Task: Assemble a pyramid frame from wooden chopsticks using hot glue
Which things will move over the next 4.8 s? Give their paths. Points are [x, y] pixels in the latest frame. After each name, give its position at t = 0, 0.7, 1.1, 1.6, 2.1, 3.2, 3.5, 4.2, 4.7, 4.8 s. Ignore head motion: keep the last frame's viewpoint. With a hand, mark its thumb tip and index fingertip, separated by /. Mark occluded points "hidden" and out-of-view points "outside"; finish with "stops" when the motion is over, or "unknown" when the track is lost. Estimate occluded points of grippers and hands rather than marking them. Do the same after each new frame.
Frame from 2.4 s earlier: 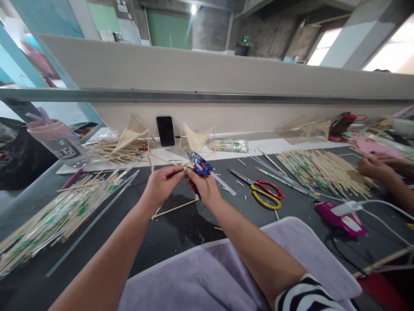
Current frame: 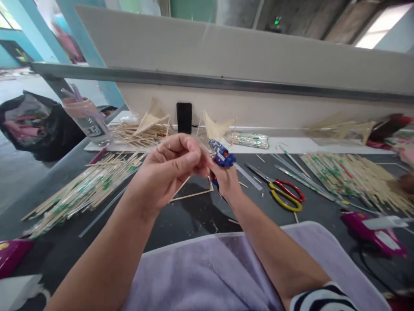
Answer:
wooden chopstick pyramid frame: [194, 183] [194, 172] stops
left hand: [193, 158]/[192, 162] [203, 157]/[204, 154] [204, 164]/[205, 156] stops

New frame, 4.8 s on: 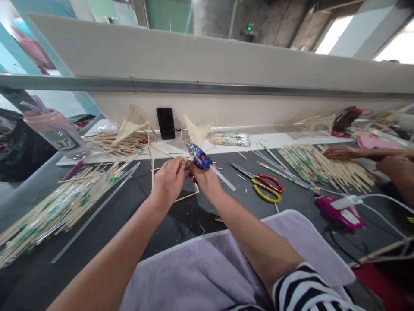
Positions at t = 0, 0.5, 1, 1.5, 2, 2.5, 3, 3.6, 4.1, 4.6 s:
blue hot glue gun: [200, 158] [200, 158] [201, 158] [201, 158] [201, 157] [201, 158] [201, 158] [200, 158] [201, 157] [229, 146]
left hand: [182, 167]/[185, 160] [183, 166]/[186, 161] [183, 166]/[185, 160] [183, 166]/[185, 160] [183, 166]/[185, 161] [183, 166]/[185, 160] [183, 166]/[185, 160] [182, 166]/[184, 161] [182, 166]/[183, 159] [169, 156]/[169, 143]
right hand: [186, 162]/[188, 166] [186, 162]/[188, 166] [189, 162]/[188, 167] [189, 162]/[188, 166] [189, 162]/[188, 166] [189, 161]/[188, 165] [189, 162]/[188, 165] [188, 162]/[188, 166] [187, 163]/[187, 167] [215, 148]/[212, 150]

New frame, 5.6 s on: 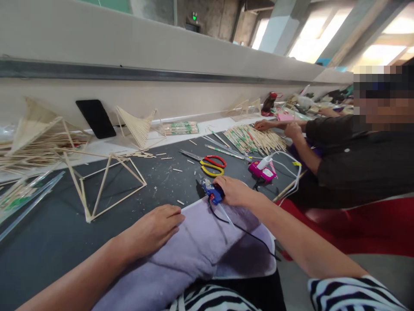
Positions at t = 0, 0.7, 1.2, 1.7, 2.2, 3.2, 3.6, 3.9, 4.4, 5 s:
blue hot glue gun: [213, 193] [279, 151] [202, 188] [203, 192] stops
wooden chopstick pyramid frame: [103, 179] [103, 179] [103, 179] [103, 179] [106, 184] [125, 184] [136, 173] [131, 176] [112, 176] [110, 176]
left hand: [178, 227]/[187, 222] [172, 219]/[177, 220] [168, 224]/[171, 227] outside unknown
right hand: [218, 199]/[214, 186] [276, 162]/[275, 146] [211, 195]/[204, 184] [132, 219]/[127, 208] [123, 204]/[121, 190] unknown

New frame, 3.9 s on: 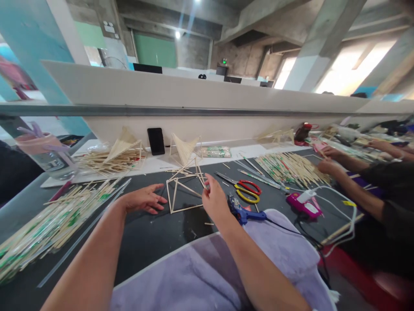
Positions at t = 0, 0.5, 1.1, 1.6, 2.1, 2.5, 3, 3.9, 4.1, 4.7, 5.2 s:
wooden chopstick pyramid frame: [186, 187] [180, 186] [179, 186] [180, 185] [178, 186] [178, 186] [188, 184] [190, 186] [189, 186] [185, 187] [185, 187]
left hand: [160, 199]/[163, 186] [169, 171]/[171, 170] [176, 176]/[182, 178] [179, 178]/[181, 178] [181, 177]/[180, 174] [173, 179]/[174, 176] [174, 164]/[171, 165] [173, 185]/[175, 181] [174, 185]/[177, 181] [172, 182]/[178, 178] [176, 186]/[179, 175]
right hand: [208, 191]/[204, 176] [185, 187]/[179, 179] [186, 187]/[179, 181] [183, 186]/[179, 182] [181, 183]/[180, 179] [179, 183]/[175, 180] [181, 183]/[175, 177] [189, 188]/[178, 177] [189, 188]/[178, 177] stops

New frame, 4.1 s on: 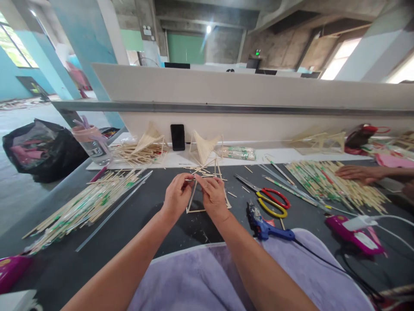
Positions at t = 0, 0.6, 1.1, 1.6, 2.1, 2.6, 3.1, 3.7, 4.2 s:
left hand: [190, 183]/[193, 179] [188, 179]/[194, 177] [192, 184]/[196, 173] [193, 183]/[197, 173] [193, 182]/[193, 178] [195, 183]/[195, 181] [198, 189]/[200, 186] [200, 189]/[203, 188] [200, 190]/[204, 187]
right hand: [205, 188]/[194, 176] [203, 187]/[192, 174] [202, 186]/[194, 173] [202, 184]/[195, 175] [200, 181]/[193, 173] [204, 182]/[198, 181] [206, 186]/[203, 187] stops

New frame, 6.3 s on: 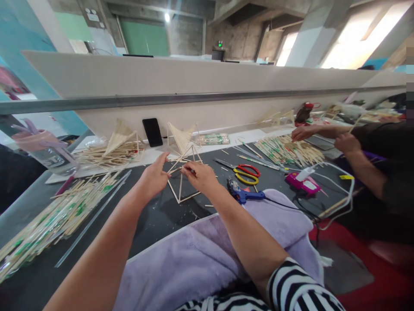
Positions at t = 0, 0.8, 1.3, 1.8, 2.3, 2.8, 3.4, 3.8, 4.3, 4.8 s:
wooden chopstick pyramid frame: [186, 174] [186, 174] [186, 174] [186, 174] [186, 174] [188, 176] [174, 183] [173, 185] stops
left hand: [164, 174]/[170, 153] [159, 174]/[168, 154] [162, 174]/[167, 159] [157, 177]/[166, 161] [161, 183]/[166, 166] [160, 183]/[167, 167] [156, 181]/[162, 173] [153, 181]/[159, 172] [150, 181]/[156, 172] [154, 156]/[156, 145]
right hand: [182, 171]/[182, 170] [186, 170]/[185, 163] [208, 155]/[204, 152] [217, 153]/[213, 150] [218, 155]/[213, 159] [211, 156]/[207, 160] [197, 161]/[195, 164] [199, 163]/[195, 166] [196, 160]/[192, 158] [189, 173]/[180, 164]

